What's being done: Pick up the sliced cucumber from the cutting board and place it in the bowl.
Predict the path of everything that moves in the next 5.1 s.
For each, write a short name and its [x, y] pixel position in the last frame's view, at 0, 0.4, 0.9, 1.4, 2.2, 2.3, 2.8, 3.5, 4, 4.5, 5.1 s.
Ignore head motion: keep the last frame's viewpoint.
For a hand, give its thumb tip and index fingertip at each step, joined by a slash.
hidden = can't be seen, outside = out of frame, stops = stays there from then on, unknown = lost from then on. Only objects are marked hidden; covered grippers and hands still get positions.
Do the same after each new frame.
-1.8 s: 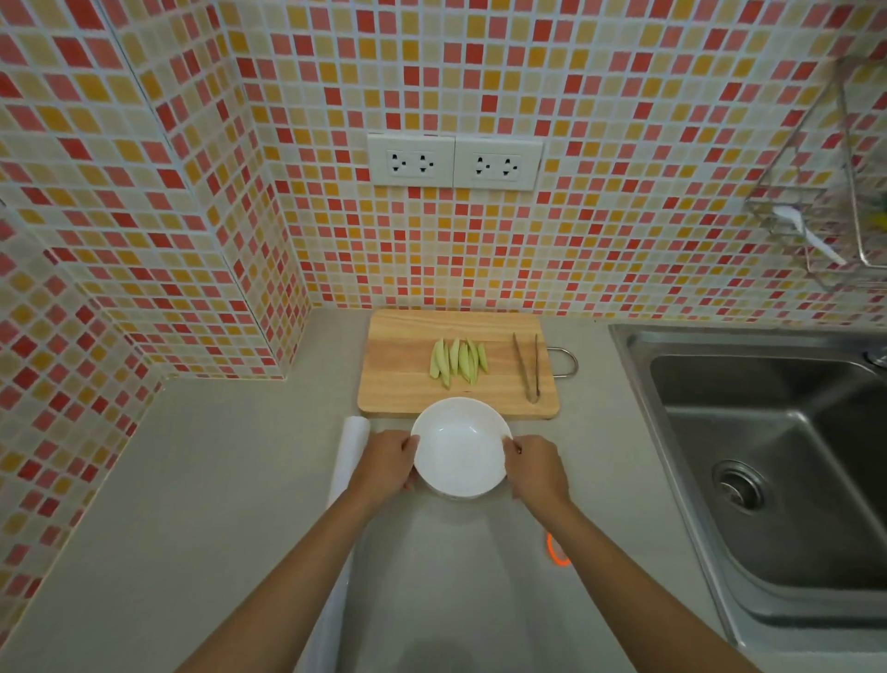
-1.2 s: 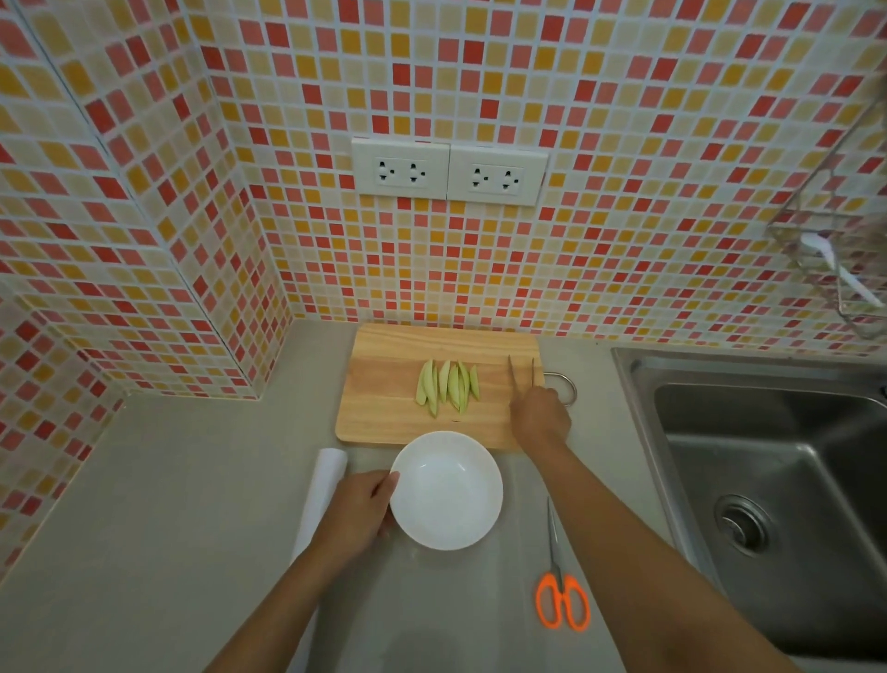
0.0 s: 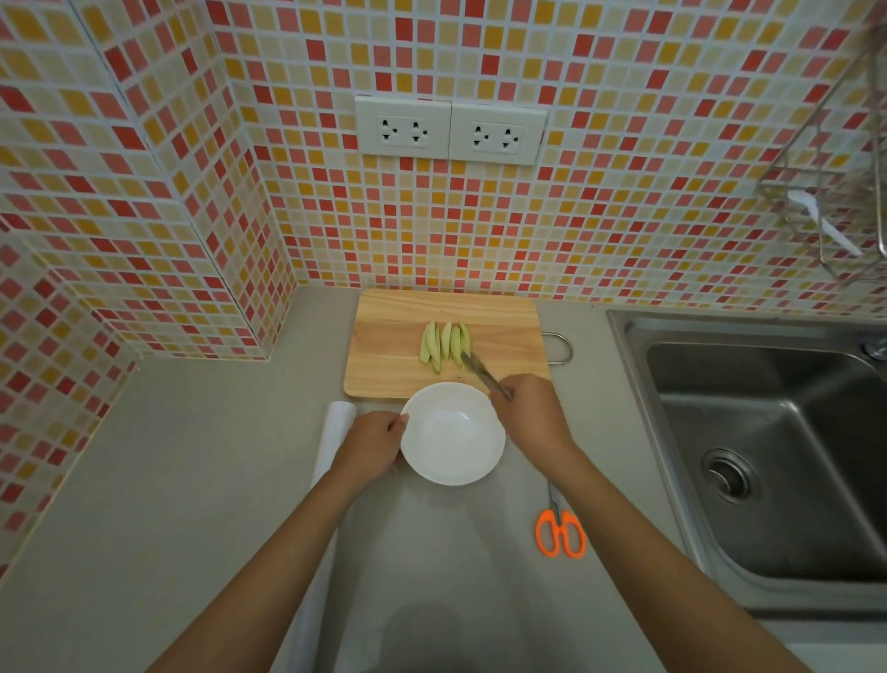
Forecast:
metal tongs: [489, 377] [485, 426] [479, 345] [484, 411] [477, 357] [484, 358] [480, 397] [461, 353] [474, 471] [456, 355] [470, 438]
short cucumber slice: [471, 361] [472, 441] stops
long cucumber slice: [466, 341] [466, 341] [466, 343] [465, 391] [457, 451] stops
thin cucumber slice: hidden hidden hidden [466, 353] [471, 354] [476, 350] [466, 447] stops
pale green cucumber slice: [456, 344] [456, 344] [456, 344] [456, 344] [456, 344] [456, 344] [456, 344] [455, 340] [452, 445] [434, 459] [434, 459]
pale green cucumber slice: [446, 339] [446, 339] [446, 339] [446, 339] [446, 339] [446, 339] [446, 339] [446, 339] [446, 339] [446, 339] [448, 417]
right hand: [498, 392]/[509, 414] [492, 442]/[511, 464] [492, 364]/[489, 371] [503, 436]/[511, 462] [498, 374]/[494, 380] [501, 377]/[502, 388] [485, 411]/[500, 435] [480, 371]/[472, 378] [484, 487]/[496, 505] [465, 365]/[468, 371] [482, 452]/[498, 474]

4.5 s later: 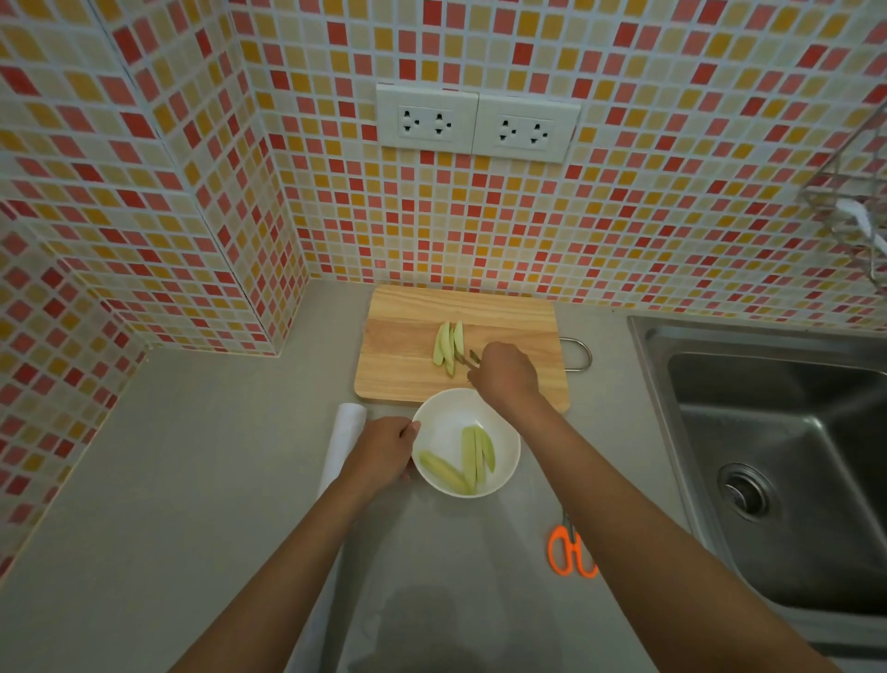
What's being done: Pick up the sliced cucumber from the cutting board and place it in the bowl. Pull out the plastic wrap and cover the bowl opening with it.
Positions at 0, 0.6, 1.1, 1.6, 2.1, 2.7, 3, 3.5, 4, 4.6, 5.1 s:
white bowl: [466, 443] [466, 443] [466, 443] [466, 443] [466, 443] [466, 443] [466, 443] [466, 443] [466, 443] [466, 443] [470, 473]
metal tongs: [471, 361] [485, 452] [465, 367] [462, 364] [490, 468] [447, 357] [467, 363] [482, 477] [532, 348] [532, 362] [532, 362]
short cucumber slice: [488, 448] [488, 448] [488, 448] [488, 448] [488, 448] [488, 448] [488, 448] [488, 448] [488, 448] [488, 448] [496, 474]
long cucumber slice: [468, 458] [468, 458] [468, 458] [468, 458] [468, 458] [468, 458] [468, 458] [468, 458] [468, 458] [468, 458] [478, 504]
thin cucumber slice: [480, 457] [480, 457] [480, 457] [480, 457] [480, 457] [480, 457] [480, 457] [480, 457] [480, 457] [480, 457] [490, 503]
pale green cucumber slice: [443, 470] [443, 470] [443, 470] [443, 470] [443, 470] [443, 470] [443, 470] [443, 470] [443, 470] [443, 470] [449, 496]
pale green cucumber slice: [459, 339] [461, 425] [468, 442] [468, 442] [468, 442] [468, 442] [468, 442] [468, 442] [468, 442] [468, 442] [471, 473]
long cucumber slice: [448, 348] [448, 348] [448, 348] [454, 345] [466, 422] [479, 436] [479, 436] [479, 436] [479, 436] [479, 436] [489, 474]
pale green cucumber slice: [438, 347] [438, 347] [438, 347] [438, 347] [438, 347] [440, 342] [456, 341] [460, 454] [458, 456] [458, 456] [460, 484]
left hand: [413, 417]/[417, 447] [413, 418]/[413, 446] [413, 417]/[413, 448] [411, 416]/[412, 450] [409, 416]/[410, 450] [408, 417]/[409, 451] [410, 417]/[409, 449] [410, 418]/[414, 448] [409, 418]/[417, 446] [413, 419]/[420, 449] [415, 450]/[422, 478]
right hand: [480, 371]/[484, 377] [497, 466]/[514, 491] [471, 378]/[480, 386] [477, 377]/[476, 384] [499, 481]/[513, 503] [454, 370]/[456, 375] [479, 381]/[487, 395] [491, 486]/[506, 504] [538, 362]/[549, 367] [531, 385]/[535, 422] [533, 475]/[527, 508]

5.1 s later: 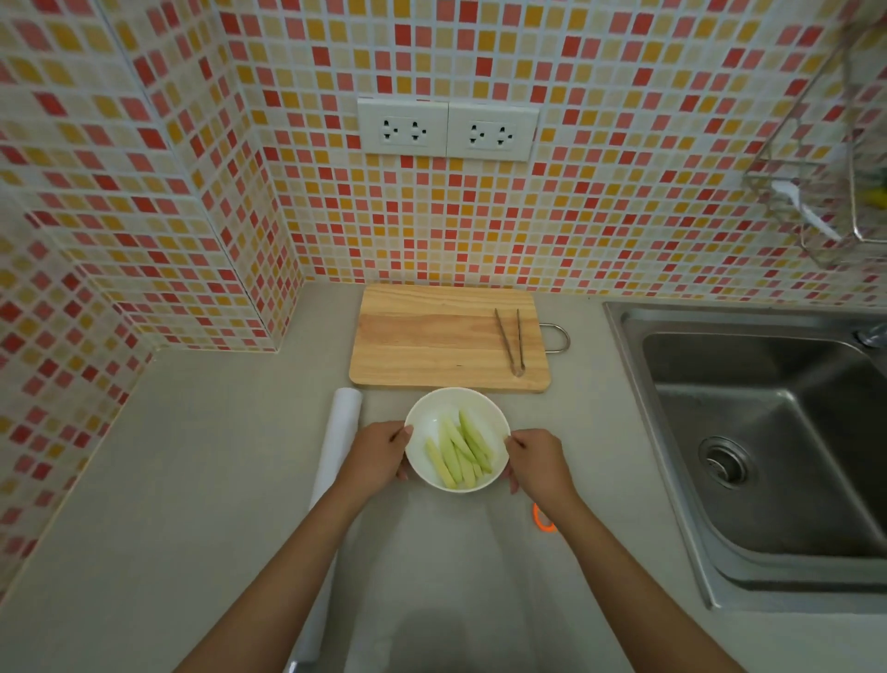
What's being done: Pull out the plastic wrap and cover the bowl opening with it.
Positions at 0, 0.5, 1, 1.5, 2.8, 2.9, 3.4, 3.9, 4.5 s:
white bowl: [457, 440] [462, 478] [458, 490] stops
roll of plastic wrap: [323, 500] [323, 500] [328, 510] [347, 478] [420, 485] [419, 485] [420, 482] [413, 466] [408, 439]
short cucumber slice: [481, 441] [485, 473] [485, 476] [485, 476] hidden hidden hidden hidden hidden
long cucumber slice: [464, 465] [469, 499] [467, 501] [467, 501] hidden hidden hidden hidden hidden
thin cucumber slice: [475, 462] [480, 497] [478, 499] [478, 499] hidden hidden hidden hidden hidden
pale green cucumber slice: [439, 465] [443, 498] stops
pale green cucumber slice: [459, 441] [463, 474] [463, 477] [463, 477] hidden hidden hidden hidden hidden
long cucumber slice: [473, 437] [478, 472] stops
pale green cucumber slice: [449, 454] [453, 487] [452, 490] [452, 490] hidden hidden hidden hidden hidden
left hand: [406, 424]/[414, 450] [408, 456]/[414, 484] [342, 455]/[316, 445] [348, 428]/[346, 449] [424, 419]/[425, 425] [419, 421]/[418, 428] [410, 415]/[416, 439] [399, 398]/[410, 423] [392, 372]/[401, 404]
right hand: [516, 442]/[510, 469] [524, 473]/[512, 502] [518, 457]/[515, 498] [503, 417]/[506, 418] [459, 349]/[455, 354] [461, 350]/[458, 354] [466, 353]/[456, 368] [441, 378]/[444, 417] [456, 393]/[454, 429]

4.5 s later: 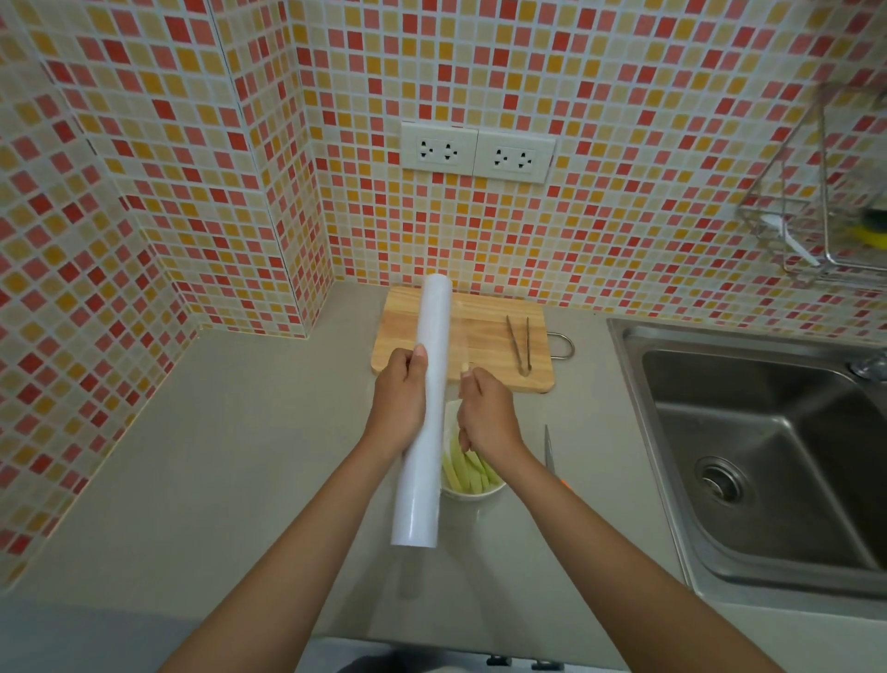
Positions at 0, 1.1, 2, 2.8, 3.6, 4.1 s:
roll of plastic wrap: [427, 402] [419, 357] [429, 405] [427, 415] [408, 422] [403, 428]
left hand: [417, 345]/[422, 374] [401, 302]/[408, 337] [432, 353]/[439, 381] [458, 381]/[446, 386] [433, 382]/[418, 383] [445, 403]/[415, 392]
right hand: [470, 370]/[466, 400] [462, 396]/[462, 427] [485, 372]/[477, 391] [511, 378]/[498, 396] [528, 393]/[516, 408] [541, 401]/[529, 414]

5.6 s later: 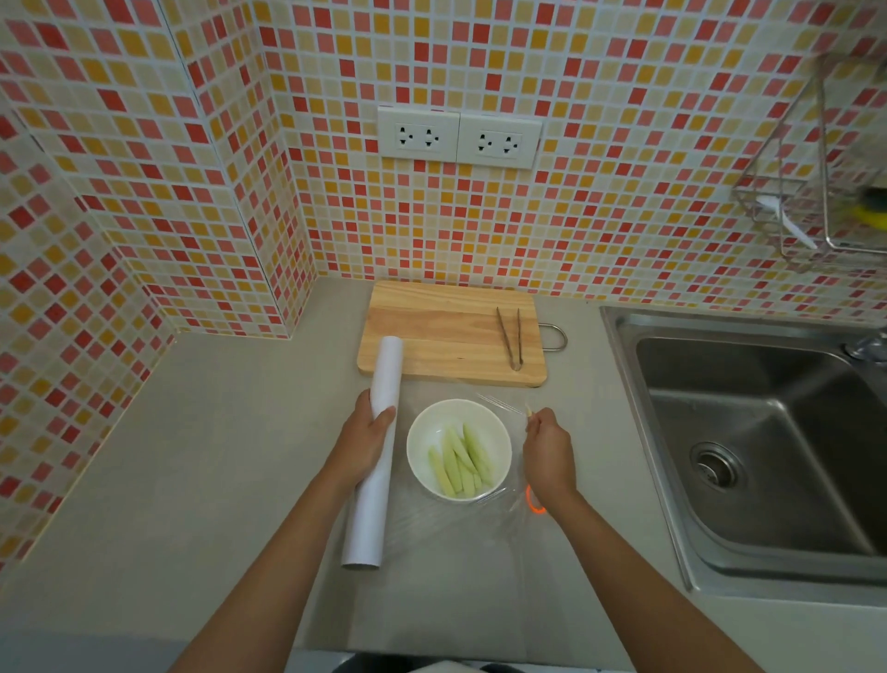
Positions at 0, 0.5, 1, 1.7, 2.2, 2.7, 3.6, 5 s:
right hand: [537, 418]/[532, 433] [527, 425]/[527, 440] [526, 427]/[527, 442] [525, 429]/[526, 440] [549, 423]/[532, 441] [539, 402]/[541, 411] [521, 435]/[515, 442] [504, 430]/[488, 415]

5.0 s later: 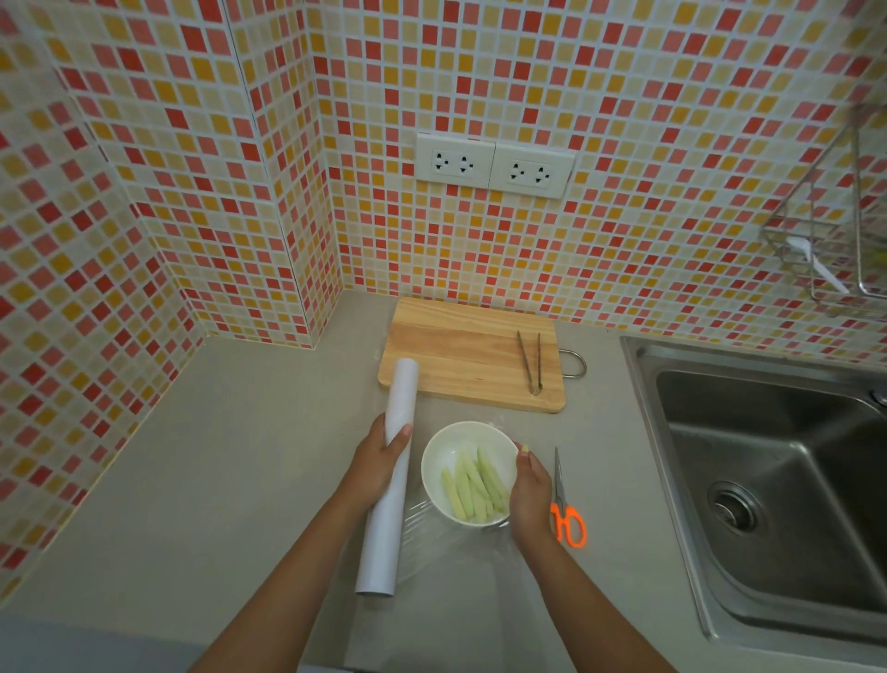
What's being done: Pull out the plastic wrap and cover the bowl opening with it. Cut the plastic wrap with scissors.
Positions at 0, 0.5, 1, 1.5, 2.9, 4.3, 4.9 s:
orange-handled scissors: [564, 508] [564, 508] [564, 508] [562, 509] [514, 529] [381, 660] [382, 640]
left hand: [407, 424]/[401, 414] [393, 422]/[388, 413] [386, 424]/[395, 424] [386, 423]/[391, 418] [393, 419]/[396, 431] [385, 416]/[387, 439] [383, 415]/[385, 441]
right hand: [521, 455]/[506, 438] [520, 453]/[499, 451] [524, 449]/[498, 446] [553, 516]/[571, 523] [513, 485]/[509, 519] [389, 578]/[388, 649] [392, 578]/[385, 633]

